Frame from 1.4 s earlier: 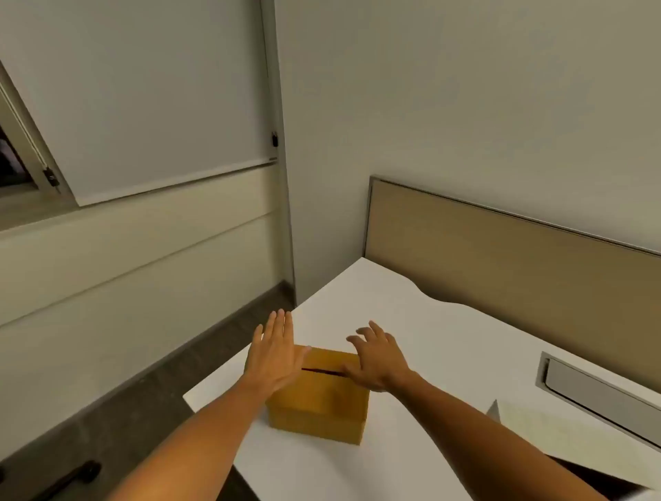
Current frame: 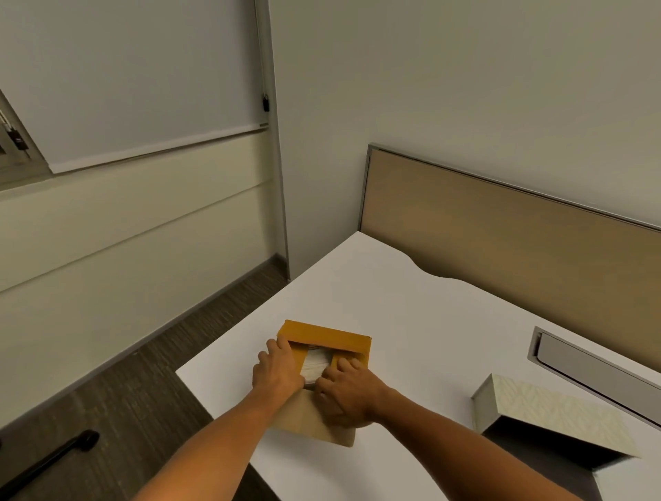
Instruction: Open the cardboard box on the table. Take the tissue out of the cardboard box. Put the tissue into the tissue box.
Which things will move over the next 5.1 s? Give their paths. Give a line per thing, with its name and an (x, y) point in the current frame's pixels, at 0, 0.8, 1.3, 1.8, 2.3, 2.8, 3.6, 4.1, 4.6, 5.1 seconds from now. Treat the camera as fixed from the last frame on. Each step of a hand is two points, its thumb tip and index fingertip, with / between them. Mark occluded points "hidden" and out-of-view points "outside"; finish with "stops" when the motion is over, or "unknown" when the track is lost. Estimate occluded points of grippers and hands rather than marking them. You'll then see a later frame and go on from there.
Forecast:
yellow cardboard box: (320, 384) (315, 373) (318, 360) stops
stack of white tissues: (316, 364) (316, 364) (316, 364) (321, 367) (320, 361) (328, 330) outside outside outside outside
left hand: (306, 376)/(283, 341) (262, 353)/(231, 339) (303, 352)/(303, 335) (310, 386)/(319, 337) (299, 380)/(311, 347) (305, 349)/(311, 309) outside/(419, 457) outside/(406, 466) outside/(393, 474) outside/(392, 462)
right hand: (323, 416)/(319, 384) (364, 386)/(354, 366) (320, 389)/(321, 330) (329, 387)/(317, 330) (337, 373)/(334, 340) (348, 341)/(351, 300) outside/(512, 445) outside outside outside

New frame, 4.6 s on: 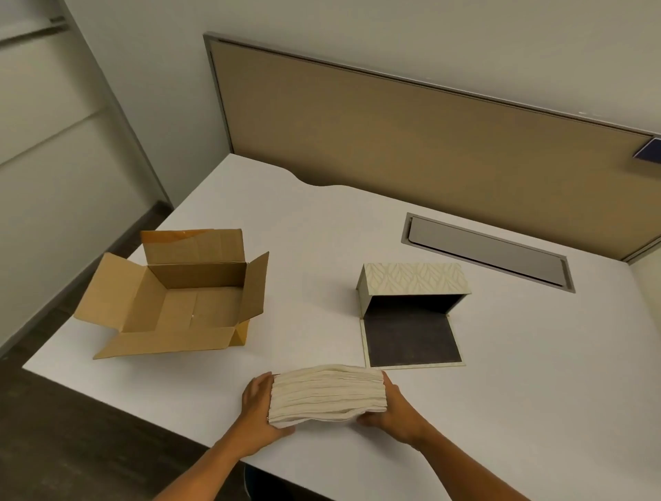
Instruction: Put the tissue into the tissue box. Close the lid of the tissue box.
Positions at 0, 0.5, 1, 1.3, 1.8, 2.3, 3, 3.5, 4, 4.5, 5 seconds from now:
stack of white tissues: (327, 396) (335, 384) (403, 342) (418, 329) stops
cream patterned tissue box: (412, 305) (412, 305) (412, 305) (412, 305) (412, 305) (412, 305) (421, 285) (426, 301) (429, 321) (425, 332) (423, 337)
left hand: (301, 428)/(286, 375) (305, 400)/(290, 364) (363, 332)/(362, 339) (378, 315)/(380, 326) (376, 308)/(373, 321) (380, 310)/(372, 325) (385, 279)/(377, 255) (390, 297)/(384, 271) (400, 310)/(393, 306) (391, 332)/(365, 305) (394, 338)/(367, 306)
right hand: (355, 418)/(360, 378) (363, 390)/(367, 368) (441, 331)/(432, 333) (453, 320)/(453, 325) (447, 311)/(449, 319) (447, 310)/(451, 317) (453, 276)/(457, 247) (459, 294)/(461, 270) (472, 315)/(473, 308) (467, 336)/(462, 331) (465, 340)/(465, 322)

